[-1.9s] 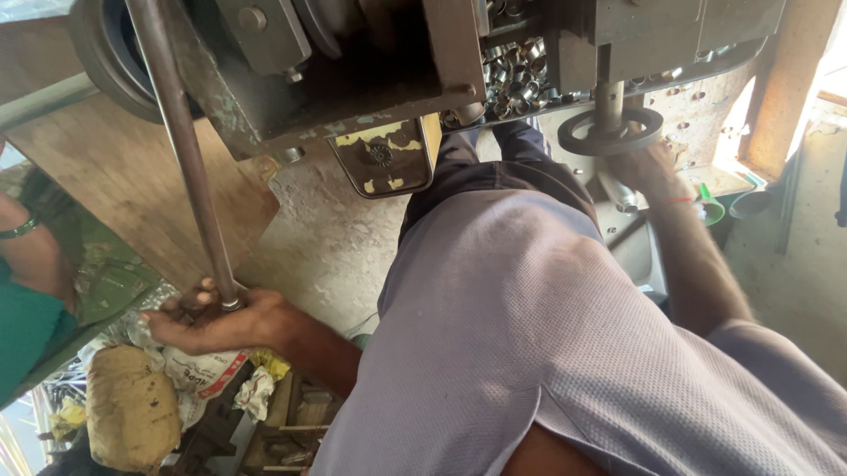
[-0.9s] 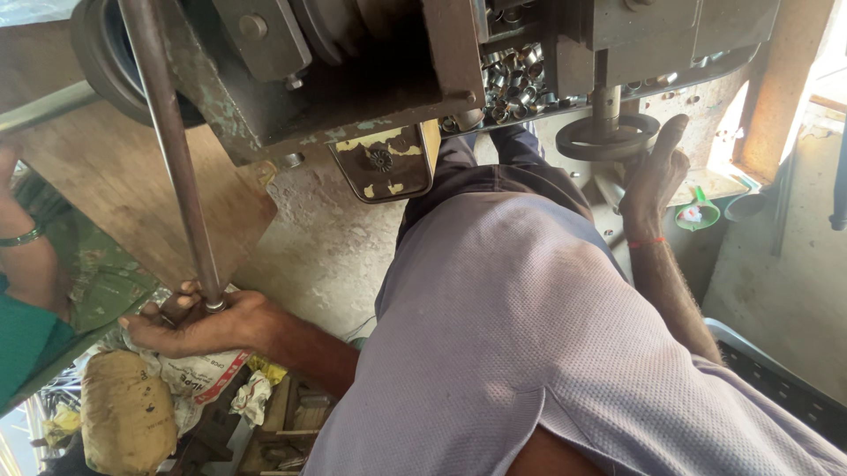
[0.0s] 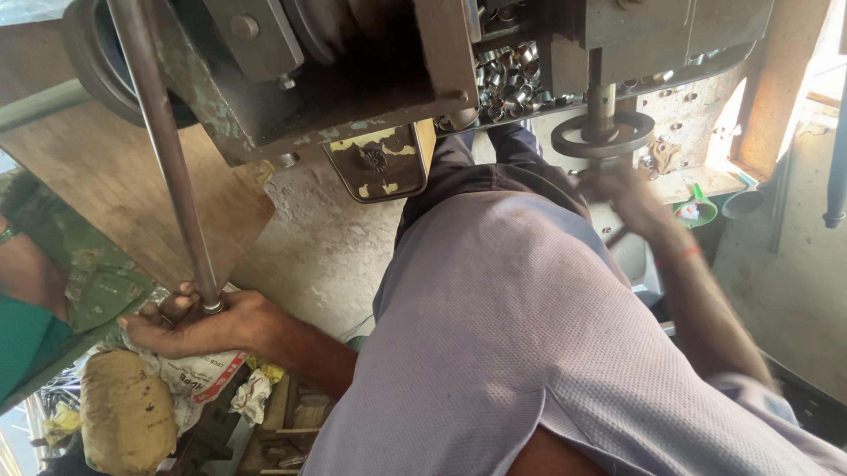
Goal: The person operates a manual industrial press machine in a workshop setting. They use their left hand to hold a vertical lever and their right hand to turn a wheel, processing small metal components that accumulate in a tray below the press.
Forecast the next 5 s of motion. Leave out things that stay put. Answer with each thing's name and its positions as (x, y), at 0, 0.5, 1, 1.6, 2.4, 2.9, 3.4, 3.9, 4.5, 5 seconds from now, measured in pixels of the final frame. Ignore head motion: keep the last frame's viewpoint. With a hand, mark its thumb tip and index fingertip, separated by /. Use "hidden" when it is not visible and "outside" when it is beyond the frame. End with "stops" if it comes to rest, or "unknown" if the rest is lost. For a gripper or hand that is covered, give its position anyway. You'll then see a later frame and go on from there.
long steel lever: (169, 151) (172, 148) (165, 147) (170, 148) (165, 146) (187, 145) (232, 158) (240, 161) (192, 132) (185, 144)
dark metal handwheel: (602, 134) (606, 131) (602, 132) (606, 132) (597, 130) (581, 129) (582, 145) stops
small shiny metal ring: hidden hidden hidden hidden hidden hidden hidden hidden (700, 84) (776, 166)
left hand: (122, 328)/(152, 313) (121, 330)/(150, 315) (119, 330)/(148, 315) (124, 329)/(149, 311) (123, 321)/(151, 310) (178, 296)/(196, 278) (281, 240)/(263, 215) (282, 237)/(263, 212) (250, 224)/(245, 202) (239, 213)/(243, 201)
right hand: (590, 177)/(581, 176) (560, 159)/(567, 148) (608, 143)/(584, 151) (692, 116)/(635, 153) (588, 142)/(581, 142) (580, 135)/(582, 122) unknown

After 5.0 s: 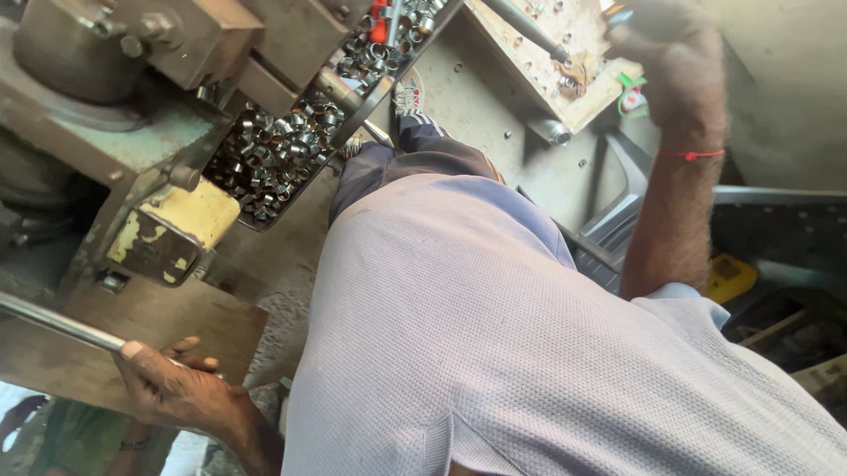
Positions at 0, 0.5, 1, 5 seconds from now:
long steel lever: (56, 321) (59, 318) (61, 319) (83, 372)
small shiny metal ring: (617, 15) (569, 55) hidden hidden
left hand: (127, 351)/(151, 335) (129, 346)/(153, 330) (145, 354)/(132, 345) (158, 394)/(174, 376)
right hand: (619, 36)/(619, 17) (562, 69)/(568, 38) outside (304, 53)/(314, 50)

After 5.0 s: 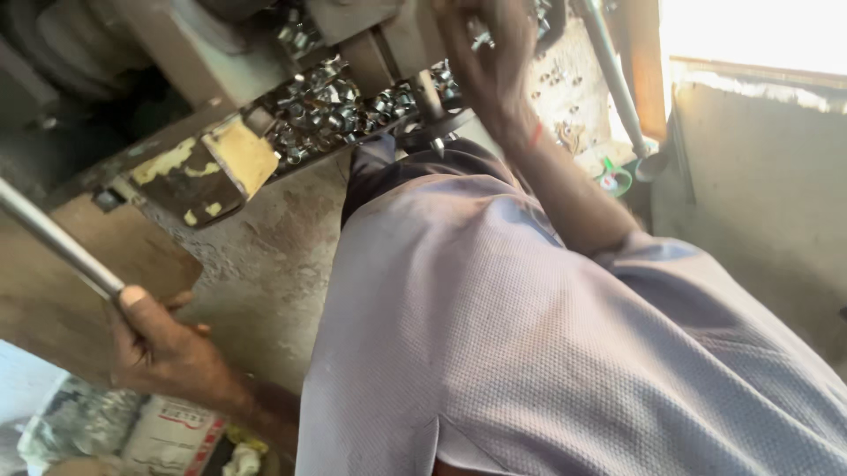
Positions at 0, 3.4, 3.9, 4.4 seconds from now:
long steel lever: (53, 238) (69, 217) stops
left hand: (129, 295)/(146, 286) (111, 250)/(89, 225) stops

